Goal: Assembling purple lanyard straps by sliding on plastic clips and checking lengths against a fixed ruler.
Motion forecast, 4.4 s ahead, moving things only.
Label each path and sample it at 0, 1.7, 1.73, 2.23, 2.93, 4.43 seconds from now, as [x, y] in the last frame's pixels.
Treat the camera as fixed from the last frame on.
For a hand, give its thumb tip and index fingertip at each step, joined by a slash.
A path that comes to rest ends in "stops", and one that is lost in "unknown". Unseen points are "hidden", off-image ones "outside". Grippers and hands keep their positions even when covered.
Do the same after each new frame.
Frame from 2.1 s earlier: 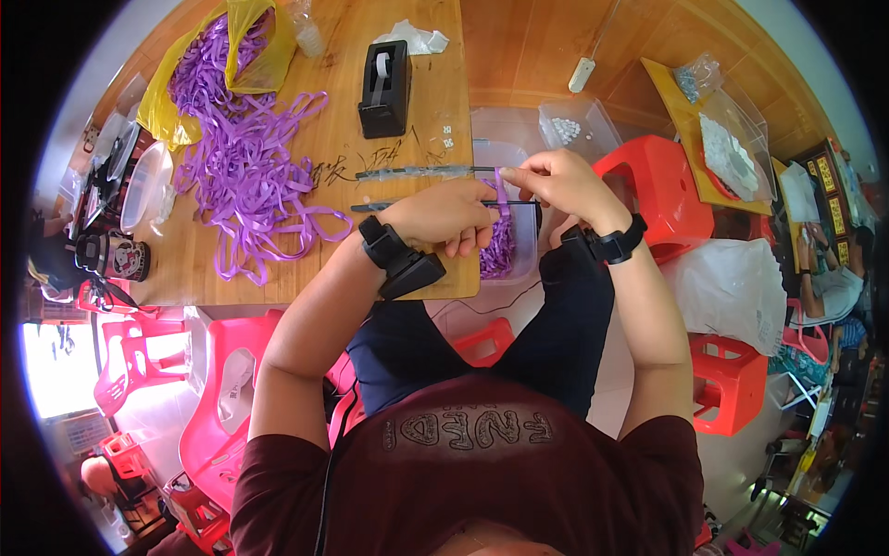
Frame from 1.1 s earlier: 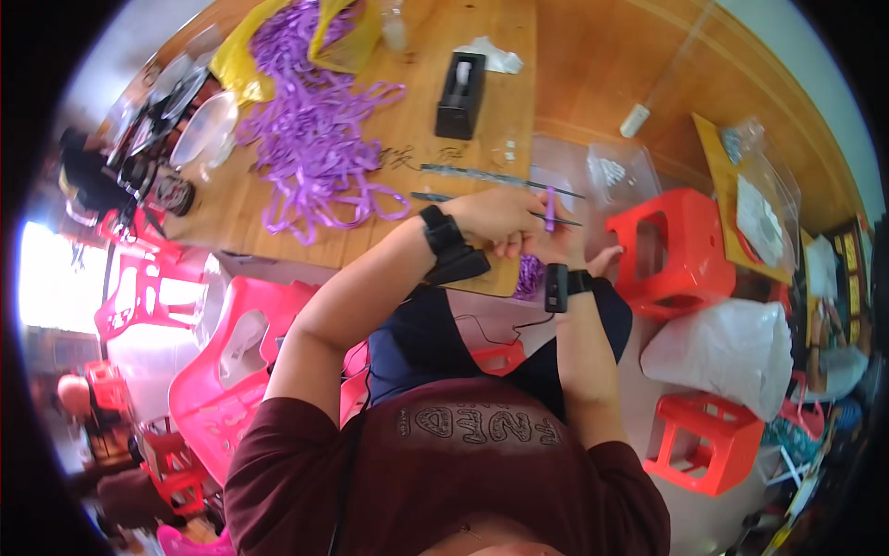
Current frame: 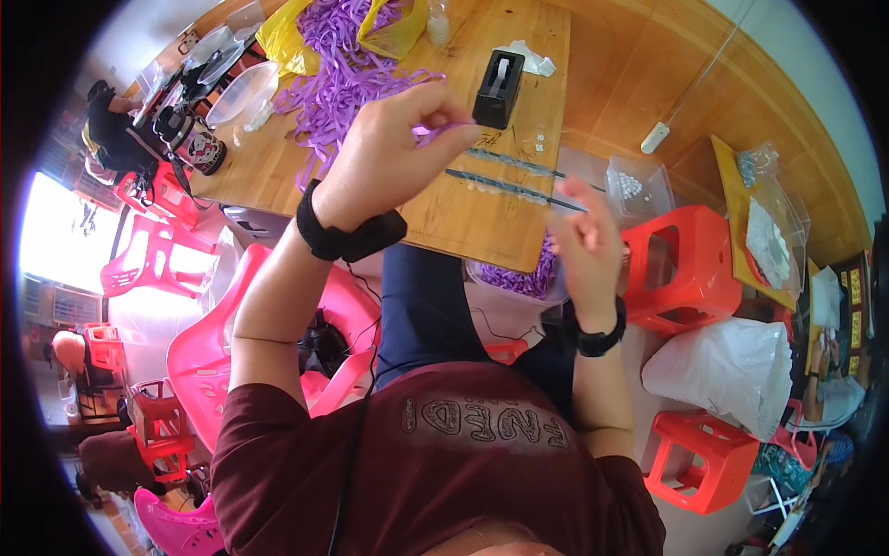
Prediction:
purple lanyard strap: [431, 135] [628, 275] [626, 281] [591, 269] [593, 199] [551, 245]
left hand: [472, 136]/[458, 122] [353, 121]/[357, 103] [361, 127]/[365, 107] [564, 283]/[575, 261] [563, 224]/[567, 211] [553, 300]/[571, 287]
right hand: [555, 217]/[568, 187] [663, 266]/[656, 244] [656, 265]/[650, 243] [618, 257]/[619, 238] [599, 183]/[593, 173] [513, 320]/[513, 333]

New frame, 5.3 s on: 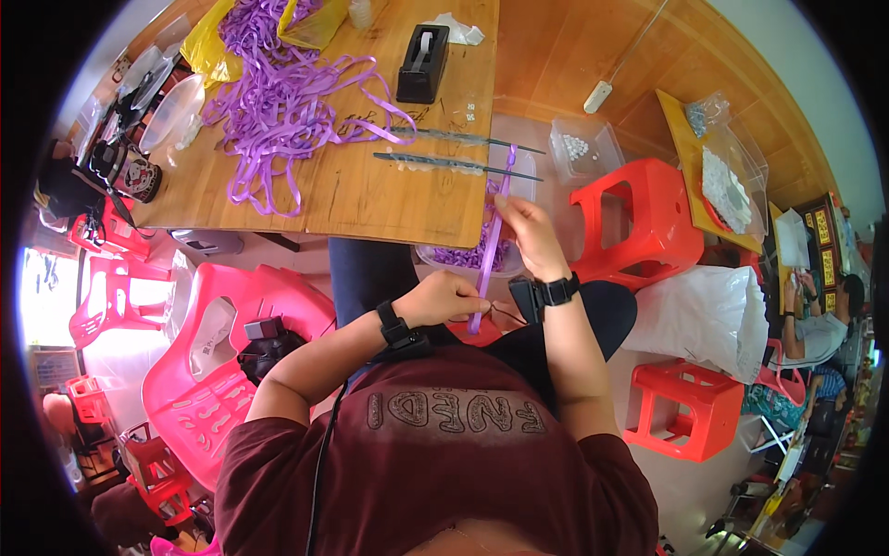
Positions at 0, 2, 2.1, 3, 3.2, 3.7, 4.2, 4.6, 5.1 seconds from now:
purple lanyard strap: [493, 236] [517, 171] [518, 173] [510, 164] [509, 168] [511, 167] [501, 183] [503, 203] [511, 187]
left hand: [485, 307]/[475, 313] [525, 141]/[523, 142] [525, 150]/[523, 150] [501, 144]/[504, 141] stops
right hand: [500, 200]/[485, 201] [511, 126]/[511, 129] [510, 128]/[510, 132] [498, 146]/[501, 163] [500, 170]/[500, 188] [486, 177]/[496, 172] [484, 214]/[488, 227] [488, 269]/[477, 267] [511, 236]/[509, 231]

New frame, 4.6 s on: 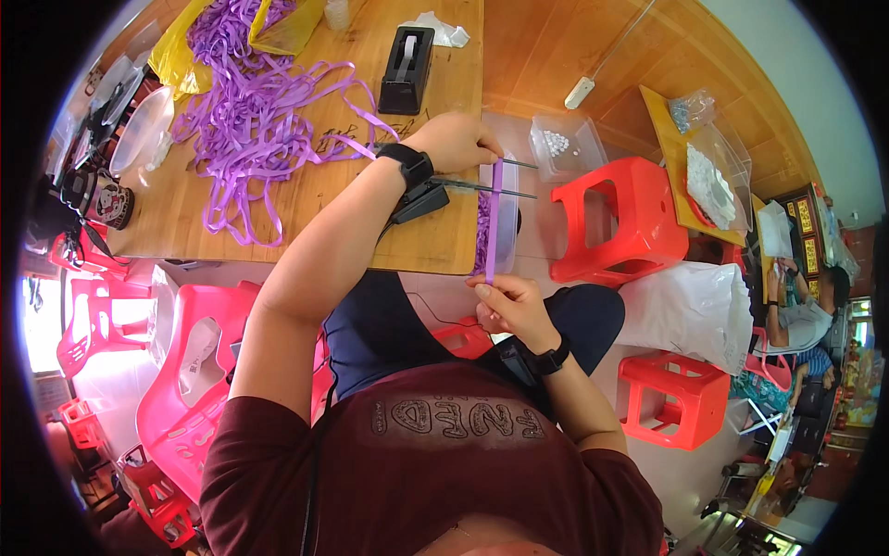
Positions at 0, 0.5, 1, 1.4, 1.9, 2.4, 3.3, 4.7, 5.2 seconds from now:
purple lanyard strap: [493, 220] [503, 206] [498, 222] [502, 201] [494, 219] [495, 221] [505, 158] [495, 176] [496, 173]
left hand: [492, 159]/[495, 155] [492, 159]/[494, 156] [490, 160]/[493, 156] [490, 159]/[491, 157] [492, 159]/[494, 156] [490, 158]/[492, 156] [485, 119]/[483, 121] [493, 157]/[486, 157] [495, 174]/[474, 195]
right hand: [480, 290]/[468, 286] [507, 264]/[505, 257] [493, 286]/[480, 291] [501, 254]/[497, 240] [480, 288]/[471, 295] [485, 288]/[476, 291] [517, 129]/[511, 115] [491, 192]/[483, 190] [493, 194]/[486, 204]

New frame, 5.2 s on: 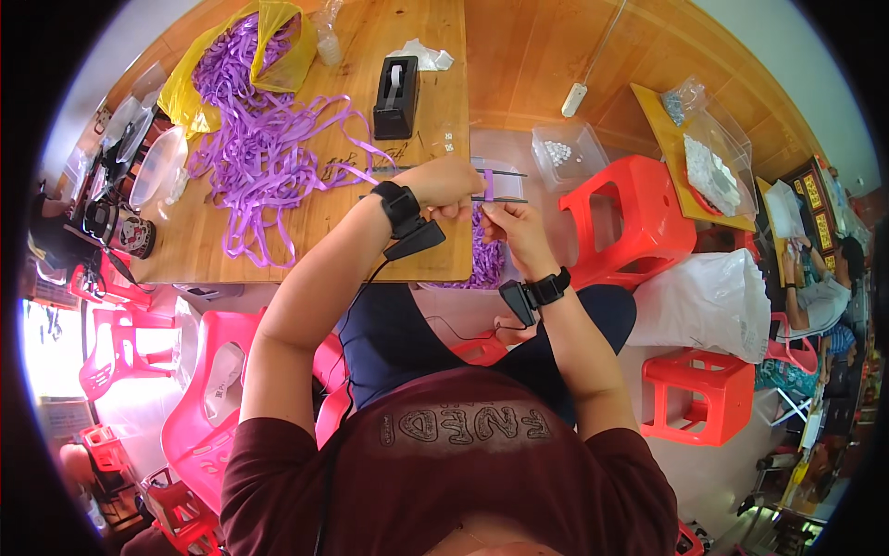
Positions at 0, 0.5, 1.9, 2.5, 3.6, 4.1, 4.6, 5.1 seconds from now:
left hand: [486, 185]/[468, 208] [488, 200]/[476, 218] [491, 213]/[482, 237] [486, 209]/[487, 216] [483, 211]/[486, 214] [481, 208]/[490, 210] [482, 208]/[485, 216] [480, 208]/[481, 218]
right hand: [487, 205]/[482, 215] [454, 129]/[453, 137] [406, 140]/[415, 148] [495, 182]/[504, 182] [517, 178]/[506, 174] [507, 190]/[496, 190] [488, 187]/[472, 186] [520, 165]/[479, 181]

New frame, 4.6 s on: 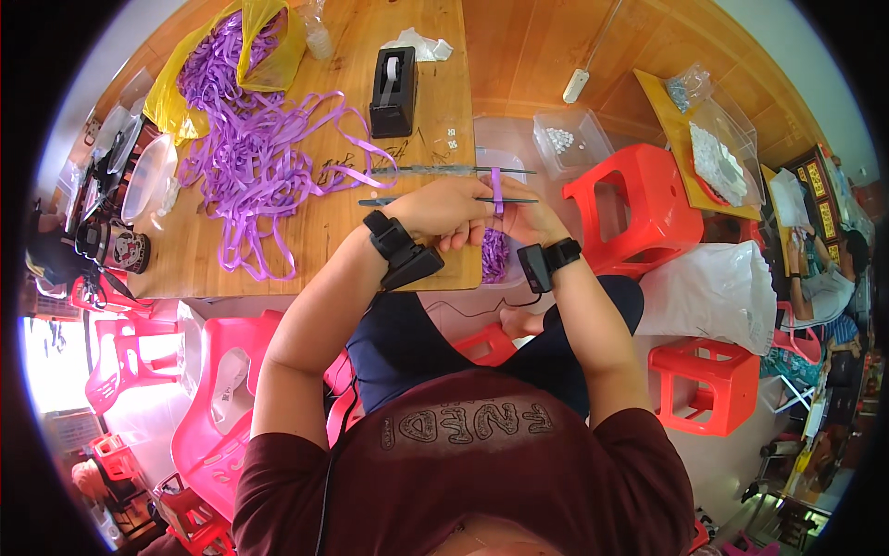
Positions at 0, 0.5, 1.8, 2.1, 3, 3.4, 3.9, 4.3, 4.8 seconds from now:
purple lanyard strap: [497, 189] [498, 190] [498, 186] [496, 187] [533, 187] hidden hidden hidden hidden
purple lanyard strap: [363, 175] [363, 175] [363, 175] [363, 175] [370, 154] [452, 158] [559, 208] [556, 211] [550, 231]
left hand: [492, 208]/[495, 216] [490, 208]/[491, 219] [478, 203]/[491, 196] [472, 207]/[487, 197] [385, 183]/[377, 178] [440, 161]/[435, 170] [504, 218]/[503, 224] [549, 208]/[546, 221] [555, 203]/[549, 202]
right hand: [497, 184]/[480, 183] [531, 161]/[488, 179] [515, 181]/[497, 182] [502, 176]/[488, 175] [551, 182]/[542, 184] [533, 193]/[546, 155] [614, 176]/[607, 156] [554, 214]/[546, 180] [568, 216]/[558, 194]

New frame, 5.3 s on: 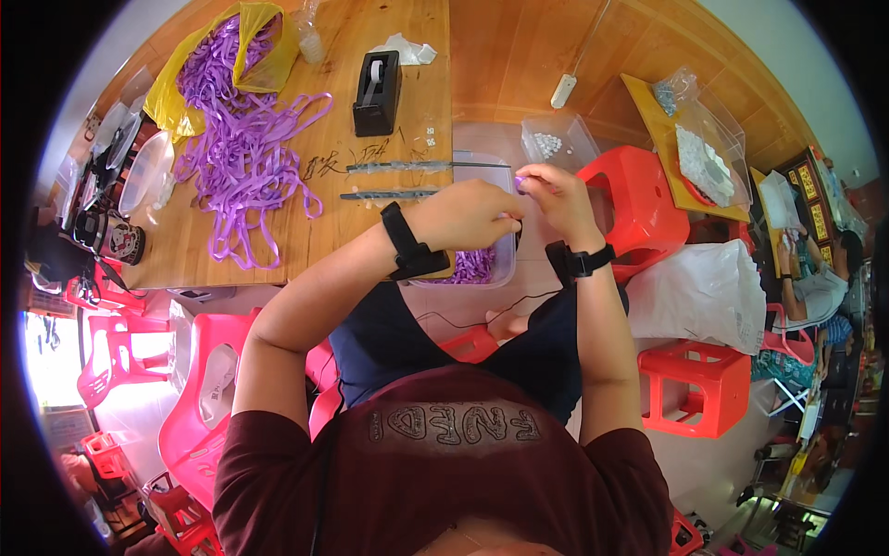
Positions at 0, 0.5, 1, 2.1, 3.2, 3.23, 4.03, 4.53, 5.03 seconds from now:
purple lanyard strap: [520, 185] [489, 181] [469, 225] [464, 252] [471, 278] [472, 277] [475, 179] [478, 185] [471, 224]
left hand: [513, 226]/[518, 217] [479, 175]/[494, 158] [473, 176]/[482, 161] [461, 321]/[451, 321] [476, 394]/[487, 376] [476, 392]/[489, 372] [476, 156]/[472, 156] [472, 163]/[464, 165] [474, 163]/[466, 164]
right hand: [526, 182]/[523, 175] [489, 171]/[485, 161] [459, 246]/[458, 258] [460, 334]/[455, 331] [484, 242]/[478, 233] [486, 248]/[477, 235] [473, 151]/[481, 160] [474, 199]/[470, 199] [468, 284]/[476, 290]

